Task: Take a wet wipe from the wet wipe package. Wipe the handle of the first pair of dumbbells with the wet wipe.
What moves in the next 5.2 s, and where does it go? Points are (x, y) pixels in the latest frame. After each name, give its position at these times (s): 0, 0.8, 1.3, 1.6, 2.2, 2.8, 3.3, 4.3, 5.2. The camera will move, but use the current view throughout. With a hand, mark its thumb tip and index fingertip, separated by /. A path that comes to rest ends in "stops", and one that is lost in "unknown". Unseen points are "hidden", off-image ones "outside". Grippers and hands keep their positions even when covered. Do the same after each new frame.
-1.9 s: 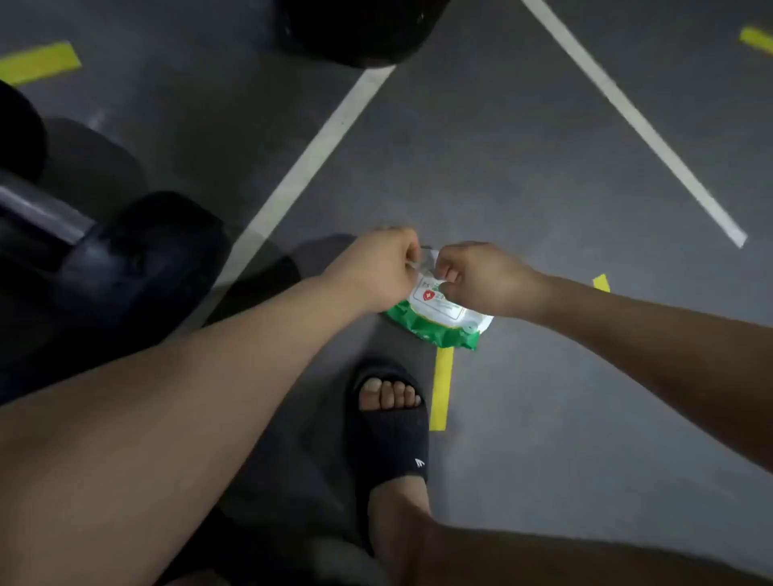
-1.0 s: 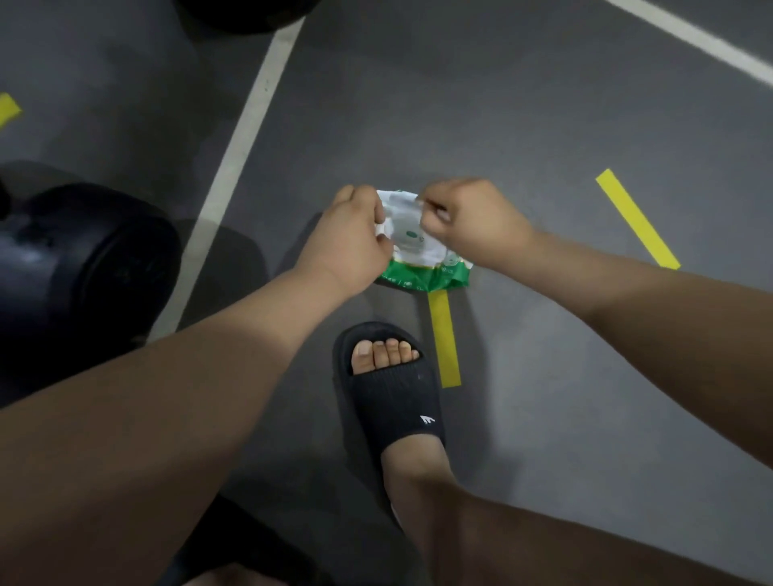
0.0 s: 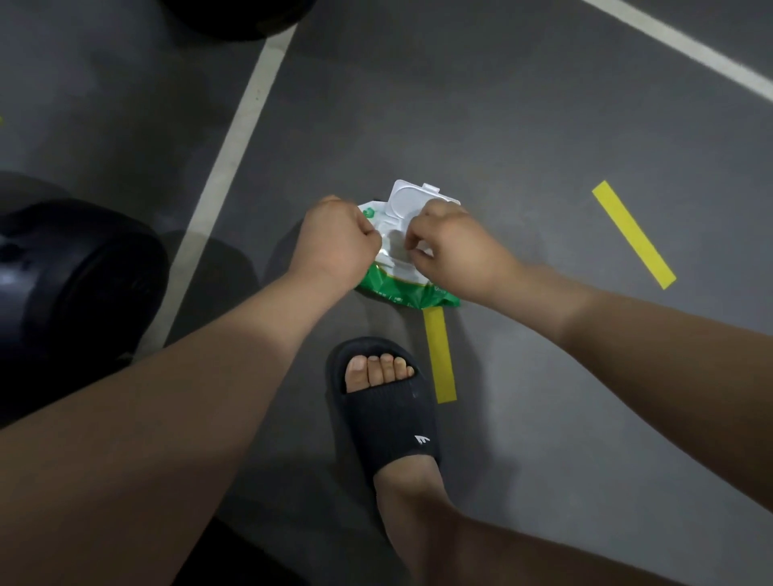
green and white wet wipe package: (399, 256) (391, 260) (407, 262) (421, 258) (402, 254) (400, 255) (383, 252) stops
white wet wipe: hidden hidden (405, 226) (416, 140) (337, 202) (318, 209) (18, 130) outside outside
left hand: (363, 230)/(361, 246) (370, 230)/(369, 233) (391, 255)/(392, 228) (407, 254)/(383, 217) (331, 187)/(344, 192) (306, 195)/(315, 177) outside/(47, 109) outside outside
right hand: (421, 249)/(417, 250) (404, 246)/(410, 252) (419, 211)/(415, 218) (449, 136)/(453, 138) (425, 195)/(411, 201) (415, 238)/(411, 228) (47, 126)/(102, 134) outside outside

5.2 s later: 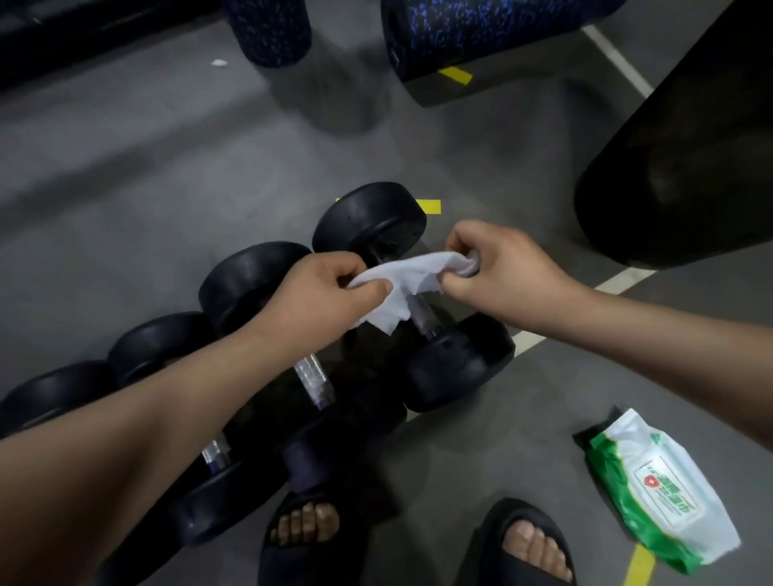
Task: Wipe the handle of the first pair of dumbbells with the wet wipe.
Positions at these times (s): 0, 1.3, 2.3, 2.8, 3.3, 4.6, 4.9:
white wet wipe: (405, 280) (396, 294) (428, 275) (399, 264) (395, 266) (428, 326) (430, 326)
left hand: (383, 284)/(355, 300) (385, 297)/(385, 279) (344, 259)/(345, 246) (353, 255)/(338, 202) stops
right hand: (446, 273)/(459, 267) (418, 299)/(413, 285) (438, 275)/(430, 270) (407, 267)/(399, 264) (409, 273)/(390, 266) (442, 317)/(424, 324) (444, 317)/(426, 325)

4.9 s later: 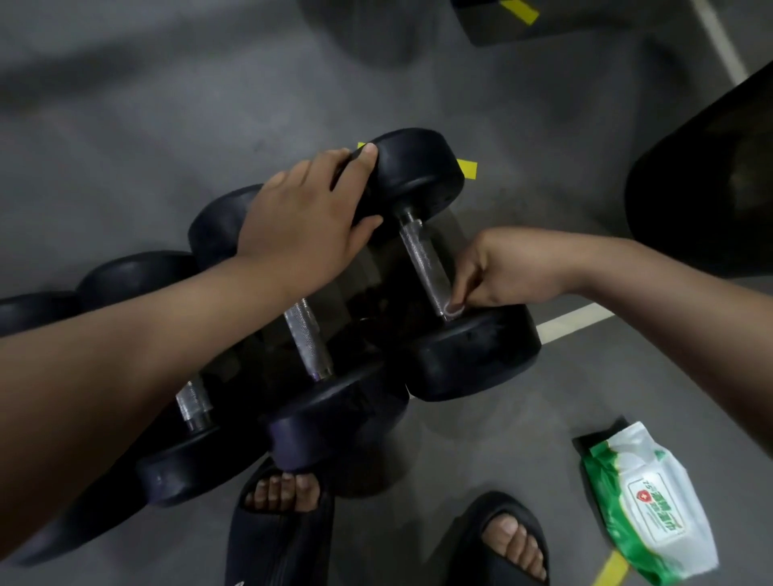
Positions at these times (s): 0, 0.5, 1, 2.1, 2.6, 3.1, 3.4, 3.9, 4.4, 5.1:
white wet wipe: (452, 309) (424, 229) (431, 242) (458, 304) (444, 277) (443, 280) (445, 286) (448, 296) hidden hidden
left hand: (374, 212)/(361, 143) (373, 213)/(359, 143) (373, 215)/(360, 146) (400, 284)/(407, 274) (445, 262)/(428, 269) (430, 290)/(450, 275) (450, 309)/(453, 302) (438, 295)/(454, 285) (438, 303)/(437, 306) (398, 250)/(413, 223)
right hand: (469, 301)/(447, 307) (426, 231)/(419, 224) (438, 246)/(426, 235) (474, 299)/(454, 300) (478, 276)/(479, 274) (511, 293)/(496, 305) (513, 294)/(488, 307) stops

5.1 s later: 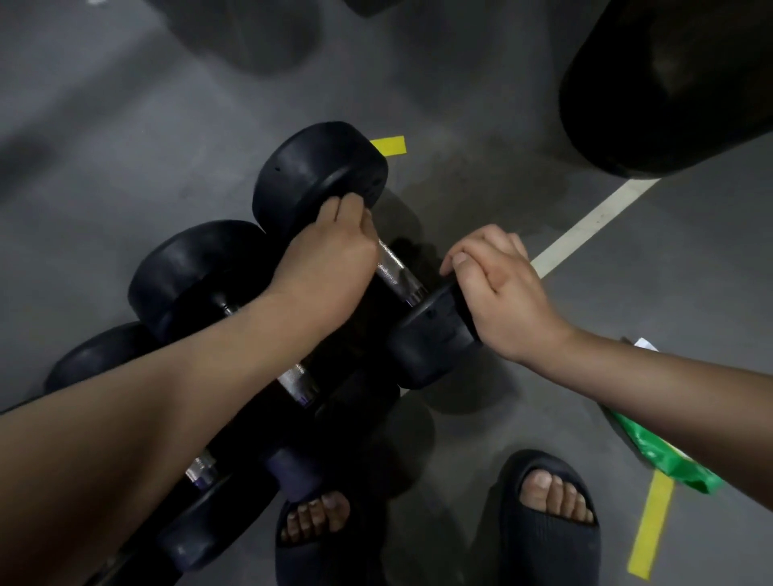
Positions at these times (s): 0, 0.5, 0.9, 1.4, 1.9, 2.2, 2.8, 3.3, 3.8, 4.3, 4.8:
white wet wipe: hidden hidden (394, 244) (402, 221) (396, 199) (394, 200) (416, 239) (433, 246) (431, 230) (459, 242) (441, 207)
black dumbbell with chrome handle: (386, 260) (390, 260) (393, 249) (408, 231) (413, 231) (413, 233) (407, 229) (407, 222) (426, 221) (440, 214) (444, 212)
left hand: (342, 250)/(349, 218) (361, 263)/(374, 229) (368, 264)/(389, 230) (376, 243)/(388, 207) (362, 238)/(380, 179) (363, 228)/(382, 171) (423, 250)/(421, 264) (413, 266)/(425, 250) (415, 229)/(410, 229) (446, 249)/(438, 254) (447, 201)/(439, 203)
right hand: (464, 254)/(446, 275) (455, 256)/(447, 279) (478, 241)/(458, 264) (494, 227)/(475, 249) (490, 231)/(473, 253) (490, 230)/(471, 254) (494, 227)/(473, 250) (499, 222)/(478, 246) (480, 236)/(480, 246) (495, 228)/(491, 236) (506, 217)/(497, 233)

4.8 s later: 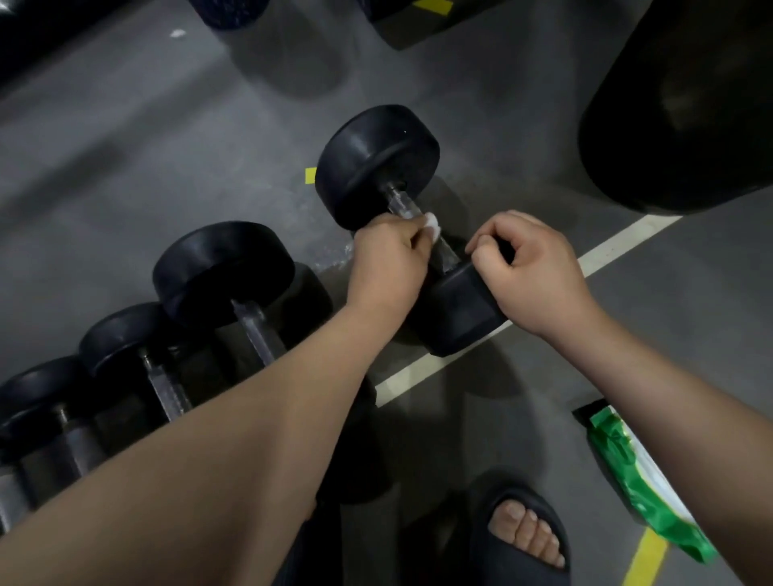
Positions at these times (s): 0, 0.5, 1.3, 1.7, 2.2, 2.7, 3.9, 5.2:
white wet wipe: (431, 226) (415, 189) (417, 204) (437, 216) (469, 241) (439, 208) (446, 185) (491, 204)
black dumbbell with chrome handle: (423, 230) (437, 226) (435, 224) (438, 222) (439, 215) (446, 212) (463, 204) (481, 184)
left hand: (434, 221)/(431, 222) (409, 181)/(409, 192) (421, 201)/(426, 212) (446, 212)/(439, 222) (462, 243)/(458, 246) (431, 220)/(436, 206) (439, 188)/(436, 191) (469, 219)/(480, 204)
right hand: (485, 240)/(476, 255) (502, 231)/(491, 246) (499, 237)/(492, 244) (506, 235)/(495, 242) (522, 220)/(506, 232) (537, 202)/(516, 212) (541, 198)/(524, 209) (554, 193)/(538, 212)

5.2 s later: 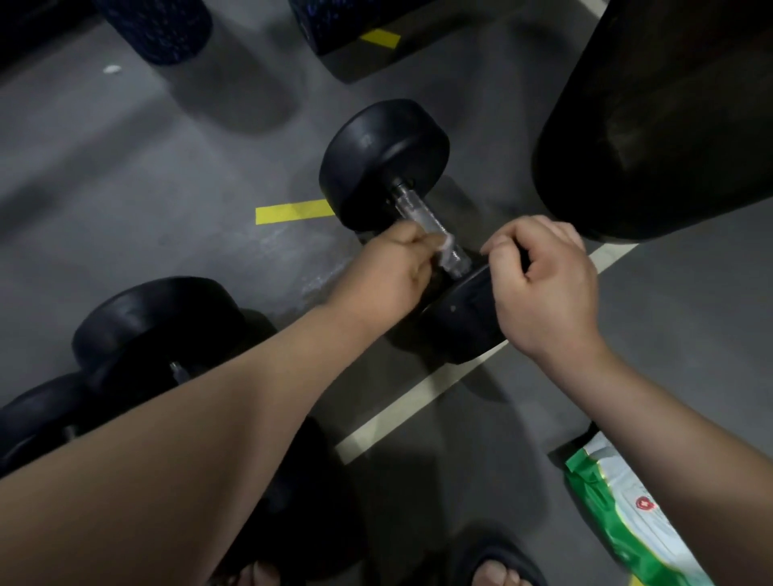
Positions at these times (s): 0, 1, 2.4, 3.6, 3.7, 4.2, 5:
white wet wipe: (446, 244) (432, 191) (437, 185) (461, 183) (459, 170) (469, 174) (509, 223)
black dumbbell with chrome handle: (430, 230) (450, 221) (460, 218) (488, 197) (488, 198) (492, 195) (487, 189)
left hand: (424, 261)/(435, 244) (435, 192)/(425, 208) (420, 188)/(423, 163) (454, 177)/(449, 181) (454, 159)/(447, 184) (473, 170)/(471, 181) (511, 212)/(495, 222)
right hand: (506, 238)/(491, 257) (536, 222)/(515, 236) (555, 217)/(526, 224) (551, 215)/(535, 221) (551, 216)/(538, 224) (546, 219)/(537, 225) (550, 216)/(544, 221)

